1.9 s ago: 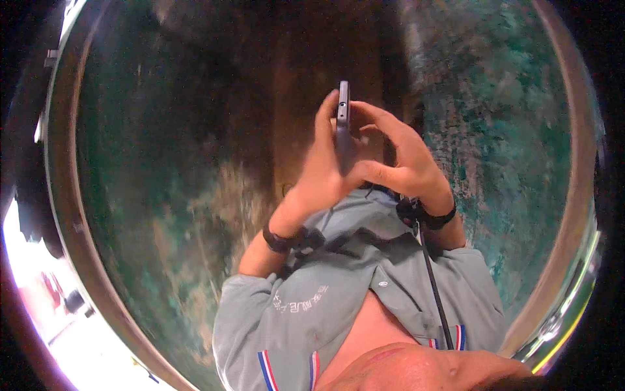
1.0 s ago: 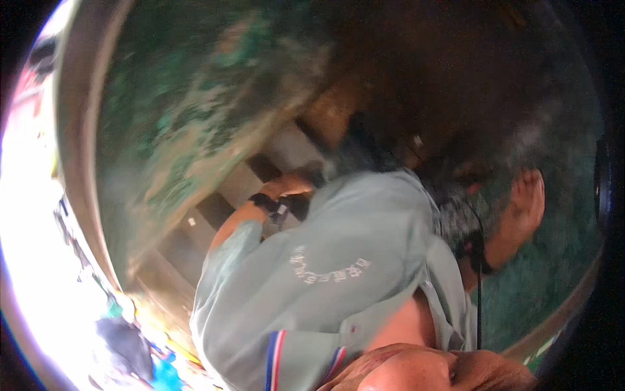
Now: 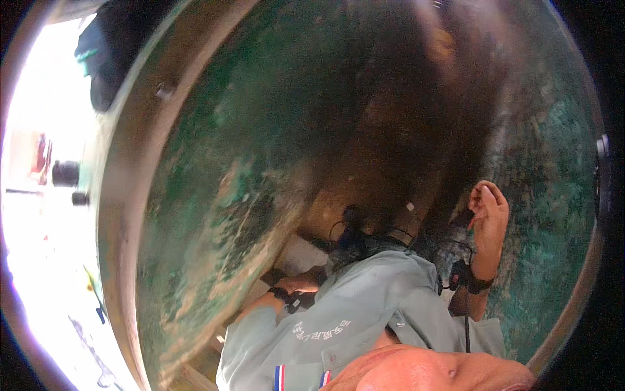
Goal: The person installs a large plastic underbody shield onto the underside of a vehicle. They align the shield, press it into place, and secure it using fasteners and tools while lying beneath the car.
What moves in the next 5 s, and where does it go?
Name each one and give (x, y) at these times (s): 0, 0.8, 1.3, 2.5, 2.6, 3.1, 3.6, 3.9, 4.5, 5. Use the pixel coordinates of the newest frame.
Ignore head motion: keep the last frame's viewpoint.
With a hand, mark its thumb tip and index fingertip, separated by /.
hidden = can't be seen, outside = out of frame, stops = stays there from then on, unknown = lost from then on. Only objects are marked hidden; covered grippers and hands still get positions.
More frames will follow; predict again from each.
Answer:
left hand: (327, 288)/(330, 274) (338, 271)/(340, 261) (341, 259)/(342, 250) (388, 189)/(386, 190) (393, 187)/(391, 189) (391, 188)/(389, 192) (394, 166)/(399, 168) (381, 167)/(385, 170) (394, 181)/(391, 187) (338, 121)/(334, 125)
right hand: (485, 188)/(478, 184) (500, 189)/(494, 187) (500, 157)/(494, 156) (474, 46)/(470, 49) (473, 40)/(470, 43) outside outside outside outside outside

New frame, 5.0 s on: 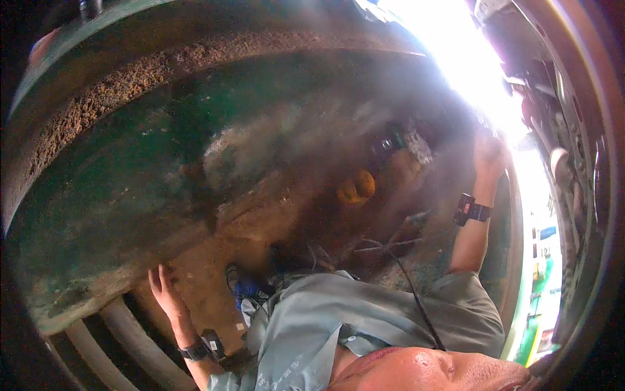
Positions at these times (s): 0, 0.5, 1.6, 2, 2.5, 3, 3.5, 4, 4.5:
large dark gray plastic underbody shield: (444, 59) (400, 137) (243, 296) (217, 309) (194, 329) (177, 324) (147, 385) hidden hidden
left hand: (161, 268)/(160, 263) (335, 151)/(332, 105) (222, 379)/(223, 360) (203, 349)/(202, 337) (177, 358)/(171, 354) (122, 370)/(126, 354) unknown
right hand: (500, 139)/(489, 124) (468, 251)/(474, 251) (303, 356)/(297, 349) (245, 381)/(242, 376) outside outside outside outside unknown

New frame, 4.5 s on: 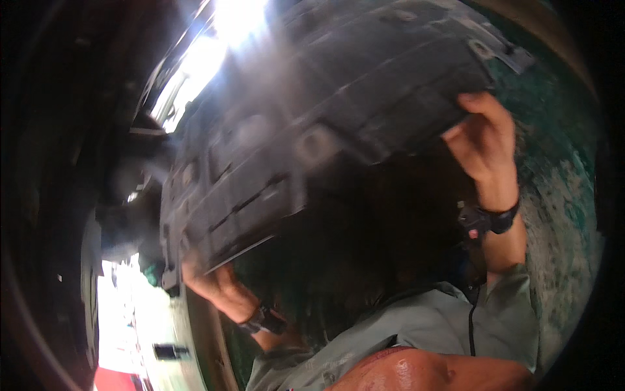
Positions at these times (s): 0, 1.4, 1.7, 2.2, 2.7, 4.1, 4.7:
large dark gray plastic underbody shield: (288, 112) (327, 4) (315, 4) outside outside (132, 41) (131, 101)
left hand: (192, 252)/(183, 232) (167, 219)/(174, 193) (151, 238)/(158, 205) (109, 246)/(124, 205) (95, 233)/(127, 186) (84, 210)/(92, 170) (83, 223)/(86, 179)

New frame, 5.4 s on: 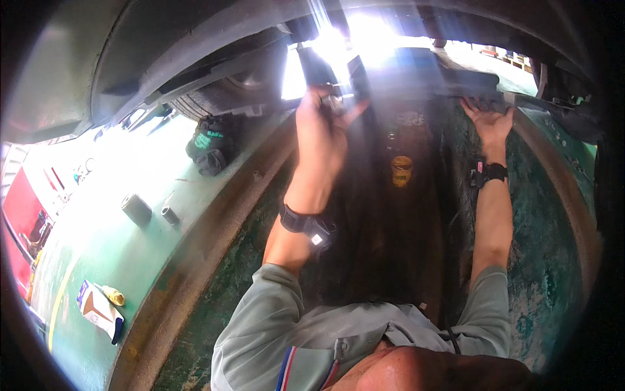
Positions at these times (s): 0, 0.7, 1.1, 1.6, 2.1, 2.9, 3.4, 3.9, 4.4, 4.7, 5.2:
large dark gray plastic underbody shield: (395, 83) (442, 128) (428, 144) (408, 130) (426, 103) (436, 96) (464, 77) (444, 50) (394, 54) (450, 51) (523, 63)
left hand: (320, 85)/(332, 86) (289, 119)/(300, 102) (291, 152)/(297, 131) (293, 98)/(306, 91) (289, 60)/(305, 52) (354, 68)/(372, 72) (342, 29)/(352, 20) (298, 33)/(308, 22) (479, 135)/(476, 103) (550, 143)/(576, 107) (569, 106)/(559, 87)
right hand: (511, 104)/(486, 97) (521, 119)/(504, 108) (520, 128)/(505, 117) (532, 143)/(519, 131) (529, 143)/(519, 132) (523, 127)/(515, 116) (522, 104)/(512, 93) (508, 78)/(497, 63) (504, 81)/(493, 72) (499, 79)/(488, 71) (480, 64)/(468, 59)

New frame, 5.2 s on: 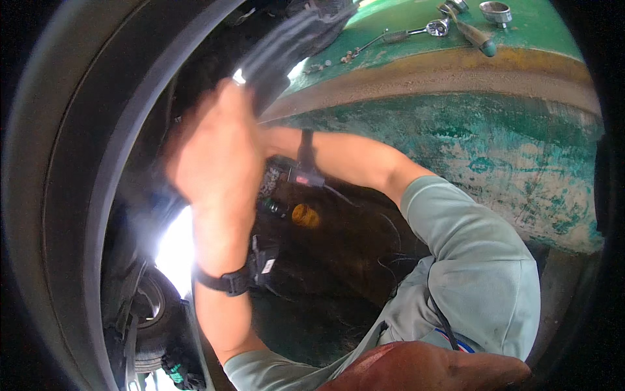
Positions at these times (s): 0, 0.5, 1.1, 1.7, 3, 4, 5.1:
large dark gray plastic underbody shield: (220, 108) (251, 94) (256, 94) (251, 122) (239, 92) (224, 100) (196, 121)
left hand: (247, 97)/(223, 107) (224, 112)/(199, 116) (228, 138)/(213, 142) (265, 162)/(241, 166) (228, 133)/(212, 178) (230, 130)/(209, 173) outside/(252, 17)
right hand: (218, 140)/(212, 146) (316, 47)/(312, 42) (321, 23)/(299, 22) (295, 24)/(281, 29) (282, 7)/(262, 17) (277, 12)/(266, 22) (267, 33)/(274, 32)

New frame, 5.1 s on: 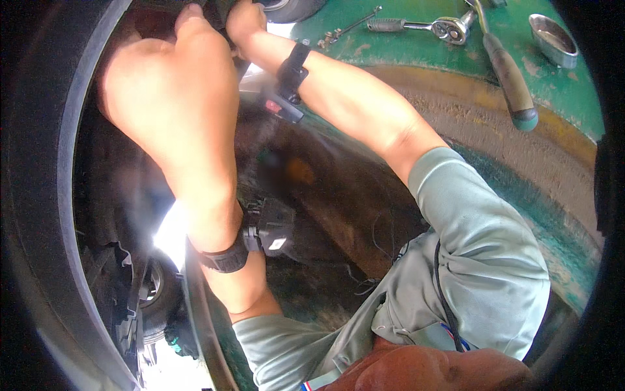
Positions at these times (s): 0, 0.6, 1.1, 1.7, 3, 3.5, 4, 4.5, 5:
large dark gray plastic underbody shield: (146, 161) (159, 126) (168, 111) (158, 101) (153, 129) (135, 114) (135, 107) (142, 111) (134, 143)
left hand: (191, 16)/(157, 56) (236, 40)/outside (172, 107)/(96, 138) (136, 94)/(84, 131) (95, 152)/(66, 151) (95, 132)/(66, 204) (159, 106)/(107, 90) (196, 88)/(195, 66) (173, 116)/(180, 92)
right hand: (229, 15)/(240, 11) (223, 13)/(233, 4) (228, 26)/(236, 13) (232, 4)/(234, 2) (221, 23)/(228, 30) (211, 6)/(213, 12) outside/(252, 1) outside (239, 23)/(242, 18)

